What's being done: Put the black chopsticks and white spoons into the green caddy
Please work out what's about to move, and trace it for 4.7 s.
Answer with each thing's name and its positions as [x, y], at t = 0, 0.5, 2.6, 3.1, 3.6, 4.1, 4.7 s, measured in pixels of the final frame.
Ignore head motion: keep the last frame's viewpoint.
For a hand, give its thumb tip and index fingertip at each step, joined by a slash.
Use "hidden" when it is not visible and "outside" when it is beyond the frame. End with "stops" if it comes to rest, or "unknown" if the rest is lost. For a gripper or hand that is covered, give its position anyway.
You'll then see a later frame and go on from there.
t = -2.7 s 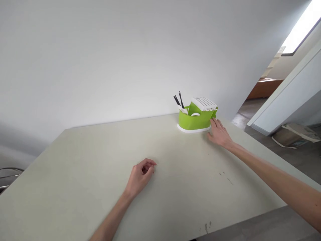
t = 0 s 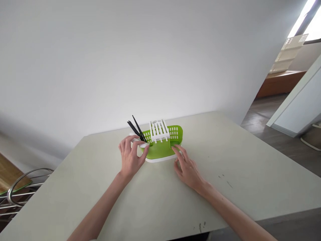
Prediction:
bunch of white spoons: [140, 143] [139, 141] hidden [122, 128] [101, 164] [86, 191] [87, 193]
left hand: [147, 145]/[144, 144] [149, 139]/[141, 132] unknown

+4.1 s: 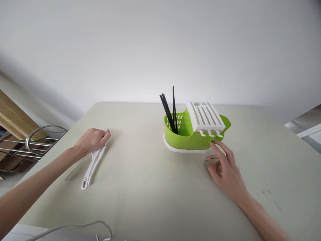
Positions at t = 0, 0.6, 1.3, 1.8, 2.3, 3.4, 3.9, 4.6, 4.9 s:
green utensil caddy: [194, 131] [194, 131] [194, 131] [194, 131] [194, 131] [194, 131] [198, 126] [142, 112] [130, 111]
bunch of white spoons: [93, 163] [95, 164] [101, 158] stops
bunch of black chopsticks: [170, 114] [170, 114] [174, 109] [168, 94] [110, 156] [110, 169] [114, 166] stops
left hand: [112, 133]/[97, 141] [116, 133]/[110, 139] [186, 96]/[170, 103] [164, 52]/[162, 76] [139, 119]/[129, 128] [145, 140]/[145, 131] [230, 135]/[234, 117] [144, 105]/[145, 97] [128, 102]/[128, 93]
right hand: [212, 162]/[209, 145] [213, 163]/[210, 145] [218, 161]/[217, 141] [217, 160]/[217, 140] [216, 162]/[214, 143] [214, 163]/[212, 144] [215, 162]/[215, 142] stops

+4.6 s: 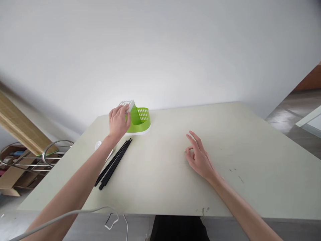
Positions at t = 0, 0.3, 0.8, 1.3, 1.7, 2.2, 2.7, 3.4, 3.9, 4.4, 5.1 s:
green utensil caddy: [132, 120] [123, 120] stops
left hand: [130, 114]/[131, 108] [119, 113]/[119, 107] [163, 143]/[164, 143] [160, 138]/[159, 145] [160, 137]/[159, 145] [160, 137]/[158, 145] [160, 138]/[158, 146] [160, 138]/[159, 146] [158, 140]/[157, 147] [109, 154]/[99, 152] [105, 158]/[94, 165]
right hand: [189, 150]/[186, 135] [189, 150]/[186, 135] [189, 149]/[185, 140] [185, 144]/[181, 143] [183, 144]/[181, 148] [183, 145]/[181, 149] stops

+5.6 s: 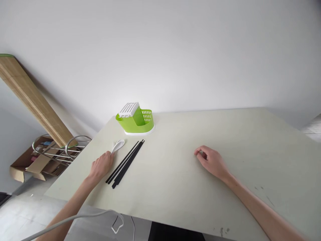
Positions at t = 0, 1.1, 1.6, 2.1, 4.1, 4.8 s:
white spoon: [115, 147] [169, 154] [169, 154] [167, 156] stops
bunch of white spoons: [117, 147] [175, 158] [174, 159] [172, 163] stops
bunch of black chopsticks: [125, 163] [125, 163] [125, 163] [129, 157] hidden [196, 179]
left hand: [114, 153]/[111, 160] [170, 164]/[163, 166] [169, 167]/[164, 157] [130, 163]/[121, 157] unknown
right hand: [198, 154]/[196, 156] [199, 153]/[196, 155] [200, 153]/[196, 155] [200, 153]/[196, 155] [227, 151]/[223, 152] [226, 150]/[222, 152]

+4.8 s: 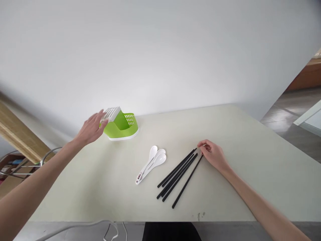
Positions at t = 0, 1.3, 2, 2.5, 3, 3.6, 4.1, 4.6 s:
white spoon: [150, 159] [150, 159] [150, 159] [149, 157] [140, 156] [159, 153] [161, 157] [166, 106]
left hand: [108, 121]/[107, 112] [138, 138]/[136, 129] [135, 152]/[134, 157] [147, 162]/[140, 171] [135, 160]/[133, 167] [148, 162]/[148, 170] [137, 156]/[145, 157] unknown
right hand: [201, 146]/[198, 148] [202, 146]/[200, 146] [206, 149]/[205, 148] [219, 164]/[216, 164] [219, 164]/[216, 164] [191, 159]/[188, 158] [168, 151]/[170, 156] [175, 98]/[172, 97]

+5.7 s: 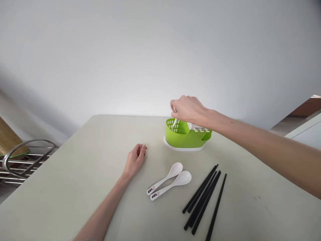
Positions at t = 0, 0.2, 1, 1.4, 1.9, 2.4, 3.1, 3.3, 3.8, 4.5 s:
white spoon: [175, 120] [190, 102] [161, 164] [164, 168] stops
pair of black chopsticks: [215, 207] [215, 207] [215, 207] [215, 207] [215, 207] [209, 206] [218, 208] [228, 209] [246, 199] [255, 186]
left hand: [146, 145]/[147, 151] [147, 145]/[147, 151] [159, 160]/[154, 164] [163, 169]/[157, 170] [153, 148]/[148, 158] [153, 149]/[148, 159] [193, 174]/[185, 176] [242, 225]/[231, 227] [228, 215]/[213, 229] [224, 207]/[211, 222]
right hand: [177, 112]/[176, 111] [198, 92]/[192, 92] [170, 153]/[168, 152] [178, 153]/[175, 151] [231, 198]/[214, 188] [243, 198]/[228, 201] [248, 206]/[247, 215] [247, 207]/[247, 211] [269, 198]/[255, 197] [290, 173]/[262, 176]

